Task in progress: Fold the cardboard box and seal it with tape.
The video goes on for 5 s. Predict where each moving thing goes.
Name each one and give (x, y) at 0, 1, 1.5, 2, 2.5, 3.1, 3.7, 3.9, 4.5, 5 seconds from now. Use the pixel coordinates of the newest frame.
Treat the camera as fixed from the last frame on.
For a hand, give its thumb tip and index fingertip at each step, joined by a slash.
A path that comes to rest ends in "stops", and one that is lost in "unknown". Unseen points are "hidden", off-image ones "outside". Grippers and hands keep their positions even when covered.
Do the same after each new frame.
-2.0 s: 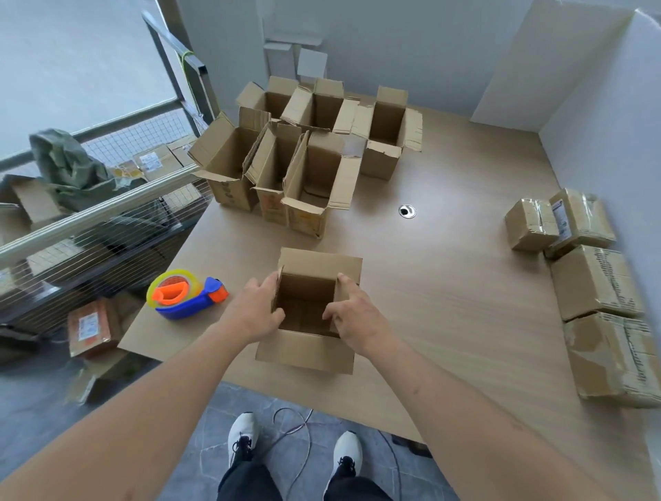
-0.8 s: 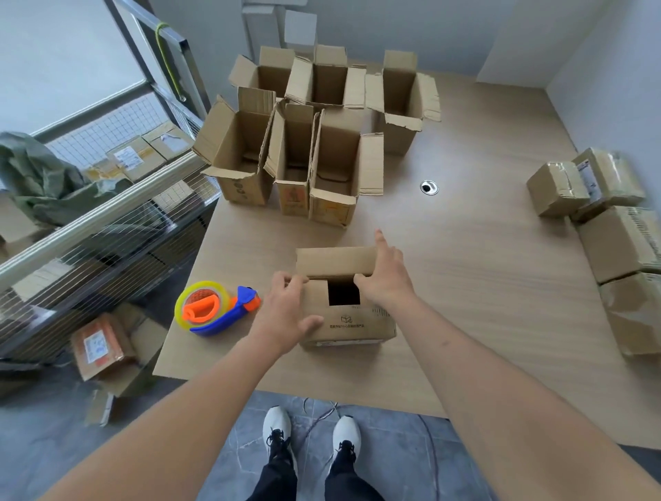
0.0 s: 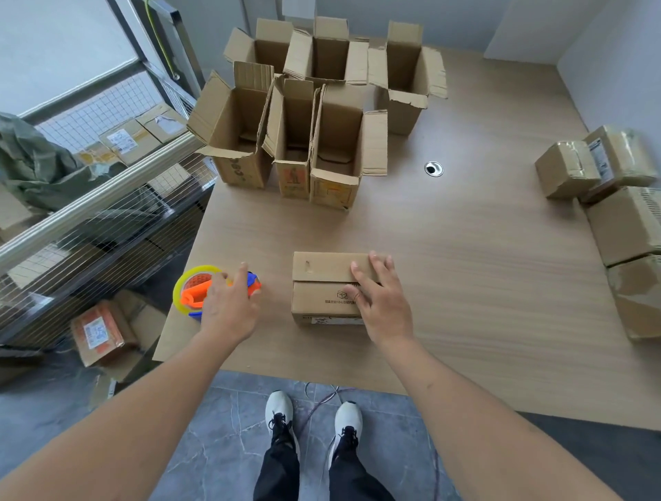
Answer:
blue and orange tape dispenser with yellow roll: (210, 292) (228, 304) (223, 304) (234, 280) (299, 268) stops
left hand: (257, 289)/(242, 265) (231, 332)/(218, 285) (234, 339)/(230, 284) (247, 308)/(225, 252) (296, 299)/(325, 250) (293, 305)/(323, 253) (295, 304)/(324, 252) (294, 304)/(325, 251) (318, 291)/(332, 250) (313, 293)/(330, 251)
right hand: (349, 286)/(353, 264) (339, 282)/(345, 260) (340, 282)/(346, 260) (350, 281)/(345, 259) (367, 284)/(355, 259) (354, 264)/(344, 263) (351, 262)/(340, 267) (350, 258)/(338, 265) (345, 259)/(341, 257) (350, 263)/(349, 264)

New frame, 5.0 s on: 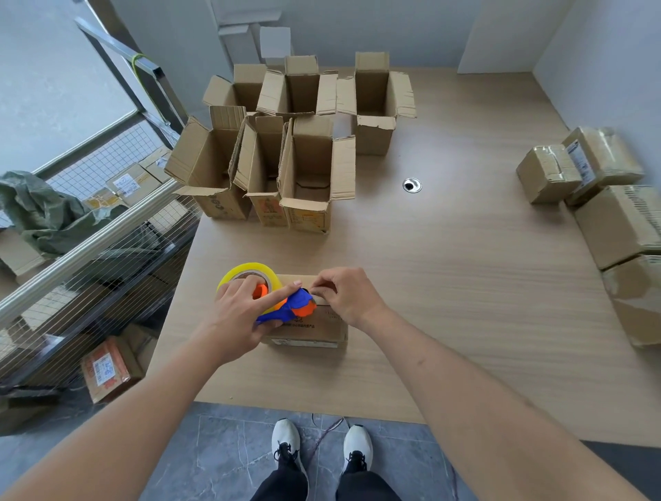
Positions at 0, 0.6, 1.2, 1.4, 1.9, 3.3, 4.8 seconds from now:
blue and orange tape dispenser with yellow roll: (264, 295) (267, 296) (266, 293) (266, 293) (266, 293) (265, 292) (177, 306)
left hand: (280, 320)/(293, 278) (275, 317)/(294, 279) (276, 314)/(299, 278) (275, 314)/(299, 278) (275, 314)/(299, 276) (279, 314)/(300, 278) (190, 302)/(218, 289)
right hand: (315, 288)/(315, 289) (376, 313)/(377, 320) (366, 314)/(368, 322) (363, 310)/(370, 316) (360, 321)/(365, 324) (350, 314)/(346, 322) (336, 297)/(348, 287)

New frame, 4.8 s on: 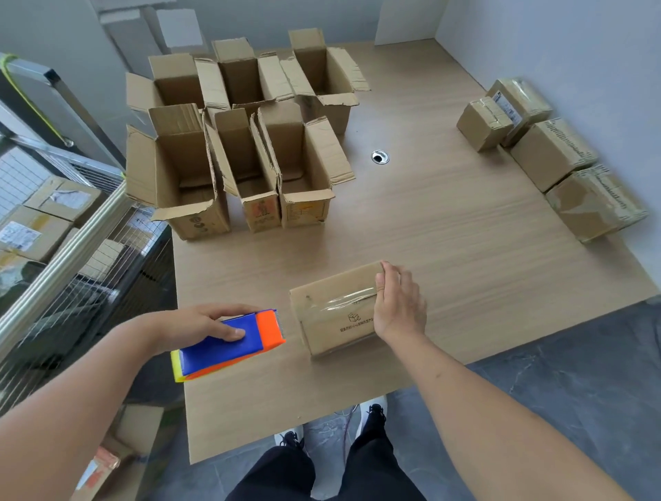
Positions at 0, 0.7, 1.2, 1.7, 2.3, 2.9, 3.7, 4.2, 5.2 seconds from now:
small brown cardboard box: (341, 308) (327, 312) (328, 308) (319, 288) (331, 289) (331, 289) (331, 289) (325, 285) (321, 286)
blue and orange tape dispenser with yellow roll: (227, 344) (234, 377) (224, 353) (253, 342) (315, 339) (292, 379) (292, 364) (286, 386) (268, 373)
left hand: (245, 333)/(261, 309) (251, 346)/(264, 334) (235, 343)/(245, 306) (253, 358)/(261, 304) (317, 347)/(332, 294) (296, 363)/(306, 328) (295, 349)/(307, 318) (285, 379)/(296, 342) (278, 350)/(286, 336)
right hand: (382, 276)/(384, 264) (294, 316)/(347, 267) (280, 340)/(325, 269) (323, 328)/(294, 271) (341, 290)/(343, 291) (392, 286)/(392, 292) (357, 298)/(347, 266) (335, 328)/(322, 293) (332, 335)/(317, 299)

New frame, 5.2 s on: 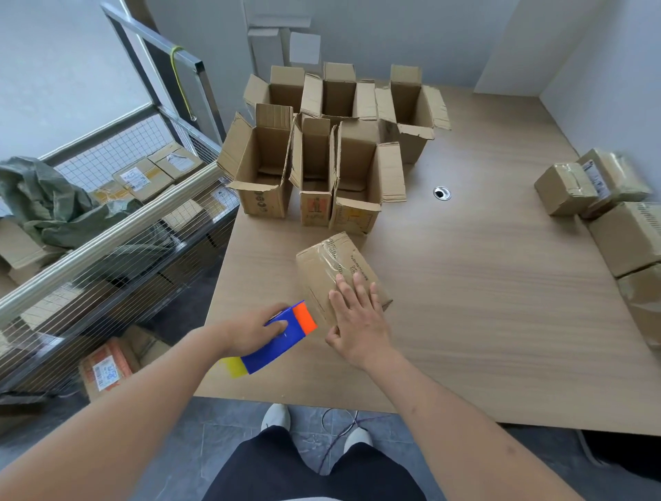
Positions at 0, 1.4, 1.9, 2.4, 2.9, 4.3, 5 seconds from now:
blue and orange tape dispenser with yellow roll: (270, 339) (264, 319) (282, 336) (249, 314) (260, 307) (266, 328) (264, 321)
left hand: (284, 322)/(295, 315) (246, 332)/(281, 294) (282, 332)/(306, 303) (260, 304)/(284, 290) (275, 298)/(299, 288) (281, 305)/(292, 299) (275, 315)/(289, 290)
right hand: (335, 330)/(333, 295) (300, 307)/(292, 300) (323, 308)/(320, 312) (368, 316)/(366, 324) (370, 307)/(366, 317) (323, 312)/(331, 277) (312, 310)/(327, 277)

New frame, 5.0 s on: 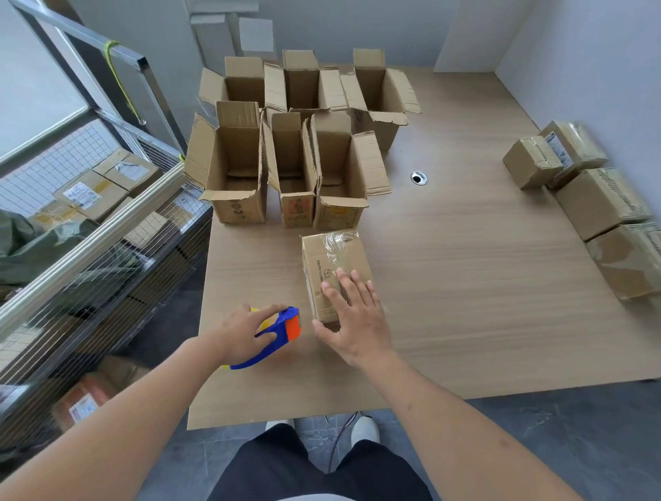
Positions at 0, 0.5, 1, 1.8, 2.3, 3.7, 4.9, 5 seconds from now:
small brown cardboard box: (337, 277) (335, 277) (343, 282) (348, 280) (354, 278) (368, 287) (371, 298) (377, 305)
blue and orange tape dispenser with yellow roll: (261, 336) (263, 333) (245, 333) stops
left hand: (274, 330)/(285, 301) (281, 349)/(287, 309) (316, 316)/(321, 308) (317, 327)/(330, 299) (347, 338)/(348, 308) (334, 333)/(352, 308) (328, 309)/(349, 286) (334, 310)/(354, 282)
right hand: (315, 320)/(325, 283) (307, 325)/(329, 284) (335, 339)/(336, 272) (387, 318)/(386, 297) (386, 297)/(393, 281) (383, 332)/(382, 312) (397, 334)/(378, 288) (407, 327)/(384, 292)

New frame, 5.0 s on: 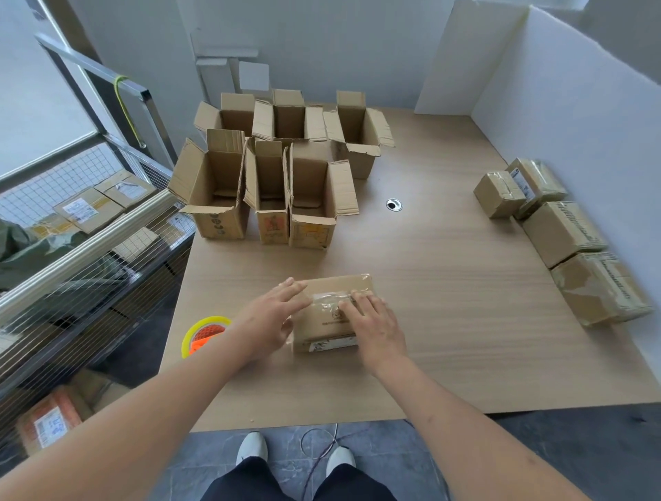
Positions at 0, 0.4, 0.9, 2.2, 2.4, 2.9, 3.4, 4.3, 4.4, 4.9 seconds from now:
small brown cardboard box: (333, 313) (336, 315) (327, 298) (319, 297) (316, 296) (312, 289) (311, 290) (313, 278) (316, 268) (383, 227)
left hand: (293, 317)/(313, 291) (311, 351)/(321, 315) (327, 352)/(321, 321) (301, 335)/(316, 318) (309, 327)/(319, 315) (280, 323)/(305, 314) (271, 324)/(294, 290) (266, 270)/(274, 233) (267, 257)/(275, 220) (313, 199)/(321, 152)
right hand: (364, 338)/(343, 303) (345, 321)/(341, 289) (333, 352)/(336, 317) (352, 330)/(357, 295) (317, 345)/(351, 288) (305, 336)/(330, 295) (300, 332)/(325, 292) (293, 287)/(325, 250) (294, 275)/(329, 238) (352, 217)/(407, 174)

